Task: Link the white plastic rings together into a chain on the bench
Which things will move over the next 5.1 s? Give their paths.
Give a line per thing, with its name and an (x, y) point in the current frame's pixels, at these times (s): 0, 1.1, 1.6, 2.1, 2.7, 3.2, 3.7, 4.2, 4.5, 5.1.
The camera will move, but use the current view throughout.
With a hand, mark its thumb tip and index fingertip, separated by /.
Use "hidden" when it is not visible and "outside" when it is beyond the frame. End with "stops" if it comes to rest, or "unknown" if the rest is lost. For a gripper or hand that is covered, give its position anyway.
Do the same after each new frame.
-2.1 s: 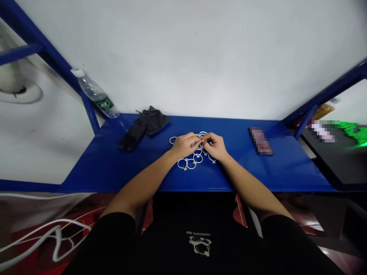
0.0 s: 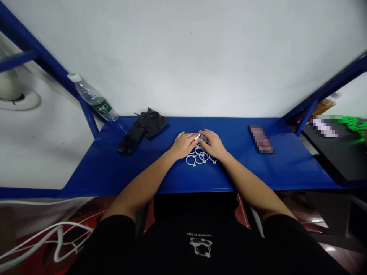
white plastic ring: hidden (198, 138) (198, 138) (201, 135) (212, 123) stops
white plastic ring: hidden hidden hidden hidden hidden (197, 137) (200, 137) (199, 136) (205, 133) (214, 130)
left hand: (197, 140)/(200, 135) (198, 139)/(197, 138) (198, 140)/(196, 141) (197, 139)/(200, 137) (197, 142)/(199, 140) (197, 138)/(199, 135) (198, 139)/(199, 139) (197, 138)/(199, 135) (197, 140)/(200, 134) (186, 141)/(190, 140)
right hand: (198, 140)/(197, 132) (200, 139)/(196, 138) (201, 140)/(196, 141) (202, 137)/(199, 136) (214, 128)/(212, 125) (199, 140)/(196, 139) (200, 140)/(199, 141) (199, 141)/(197, 138) (206, 135)/(204, 134) (210, 131)/(209, 129)

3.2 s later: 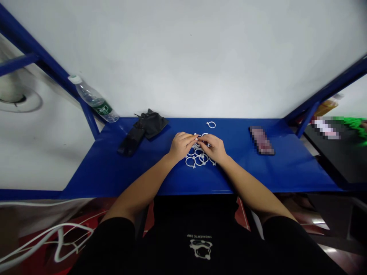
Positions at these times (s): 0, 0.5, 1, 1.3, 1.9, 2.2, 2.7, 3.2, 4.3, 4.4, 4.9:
white plastic ring: (197, 139) (200, 139) (199, 138) (205, 135) (214, 131) (218, 131) stops
white plastic ring: hidden hidden hidden hidden hidden (200, 139) (198, 142) (200, 140) (214, 131) stops
left hand: (197, 139)/(199, 136) (198, 141)/(199, 140) (197, 140)/(199, 136) (198, 141)/(200, 135) (186, 142)/(191, 140) (187, 138)/(189, 139) (194, 140)/(196, 140) (199, 141)/(198, 142) (196, 145)/(198, 144) (196, 144)/(198, 143) (196, 142)/(197, 139)
right hand: (199, 142)/(196, 140) (201, 142)/(199, 143) (199, 142)/(197, 140) (206, 136)/(204, 135) (211, 132)/(209, 130) (203, 137)/(201, 137) (199, 142)/(196, 140) (200, 141)/(197, 142) (201, 141)/(199, 140) (201, 141)/(199, 140) (204, 137)/(200, 135)

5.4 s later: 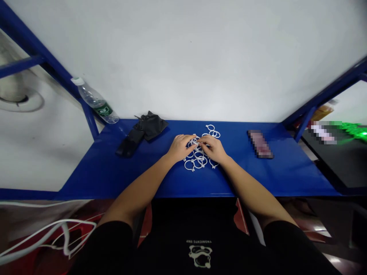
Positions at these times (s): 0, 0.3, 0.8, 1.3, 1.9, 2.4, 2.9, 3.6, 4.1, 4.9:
white plastic ring: (195, 141) (195, 140) (177, 130) (177, 130) (177, 130) hidden hidden hidden hidden hidden
white plastic ring: hidden hidden (199, 138) (198, 141) (213, 131) hidden hidden hidden hidden hidden
white plastic ring: hidden hidden hidden hidden hidden hidden hidden (188, 140) (191, 140) (198, 141)
left hand: (195, 144)/(197, 137) (195, 144)/(198, 138) (196, 144)/(200, 142) (198, 143)/(196, 143) (183, 134)/(180, 130) (189, 139)/(184, 140) (190, 140)/(188, 141) (186, 137)/(189, 137) (189, 141)/(193, 137) (195, 143)/(200, 142)
right hand: (200, 143)/(196, 142) (200, 144)/(196, 142) (200, 141)/(200, 138) (200, 143)/(196, 143) (214, 130)/(212, 128) (200, 142)/(197, 143) (199, 143)/(197, 142) (199, 143)/(197, 141) (199, 143)/(196, 142) (199, 145)/(196, 144)

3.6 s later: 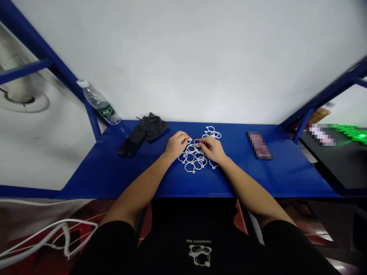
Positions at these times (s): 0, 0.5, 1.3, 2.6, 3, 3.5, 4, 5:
pile of white plastic rings: (195, 157) (195, 157) (195, 157) (198, 161) (197, 161) (193, 163) stops
white plastic ring: (189, 141) (192, 141) (199, 142) (223, 134) (223, 134) (223, 134) (223, 134) hidden
white plastic ring: hidden hidden hidden hidden (200, 142) (199, 142) (197, 143) (223, 133)
left hand: (186, 138)/(190, 138) (189, 142)/(194, 138) (196, 144)/(200, 143) (201, 155)/(202, 149) (201, 155)/(196, 153) (200, 150)/(193, 149) (196, 144)/(196, 143) (198, 150)/(199, 147)
right hand: (200, 144)/(197, 142) (199, 144)/(197, 143) (199, 145)/(196, 144) (211, 141)/(205, 138) (203, 146)/(201, 146) (199, 145)/(197, 142) (198, 145)/(195, 142) (222, 130)/(221, 129)

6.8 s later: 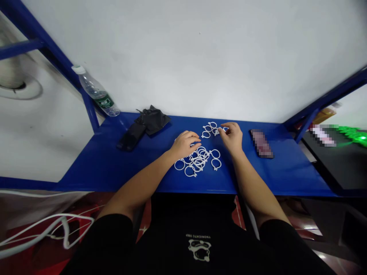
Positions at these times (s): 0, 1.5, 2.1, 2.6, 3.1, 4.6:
left hand: (201, 143)/(200, 142) (198, 142)/(197, 145) (201, 154)/(201, 151) (193, 137)/(192, 139) (199, 140)/(199, 140) (192, 136)/(192, 138)
right hand: (220, 128)/(220, 127) (201, 142)/(198, 143) (206, 137)/(206, 135) (205, 137)/(202, 136) (201, 141)/(199, 142) (200, 144)/(197, 141)

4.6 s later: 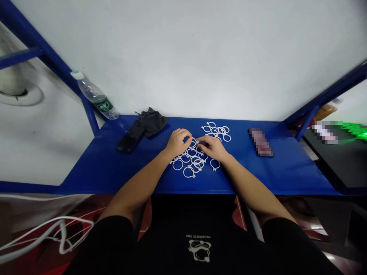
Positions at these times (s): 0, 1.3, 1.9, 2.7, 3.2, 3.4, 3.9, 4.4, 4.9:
white plastic ring: (193, 142) (215, 131) hidden hidden hidden hidden hidden hidden hidden
white plastic ring: hidden hidden hidden (196, 142) (199, 138) (206, 134) (204, 135) hidden hidden
left hand: (190, 137)/(191, 138) (189, 145)/(195, 147) (196, 141)/(196, 142) (197, 144)/(195, 145) (198, 141)/(196, 141) (199, 144)/(199, 140) (197, 146)/(196, 148) (196, 141)/(195, 141) (198, 145)/(200, 136)
right hand: (199, 144)/(196, 141) (213, 131)/(211, 129) (199, 142)/(196, 141) (198, 144)/(197, 147) (199, 141)/(201, 142) (206, 134)/(207, 136) (206, 135)/(205, 136) (201, 140)/(200, 139) (200, 142)/(198, 142)

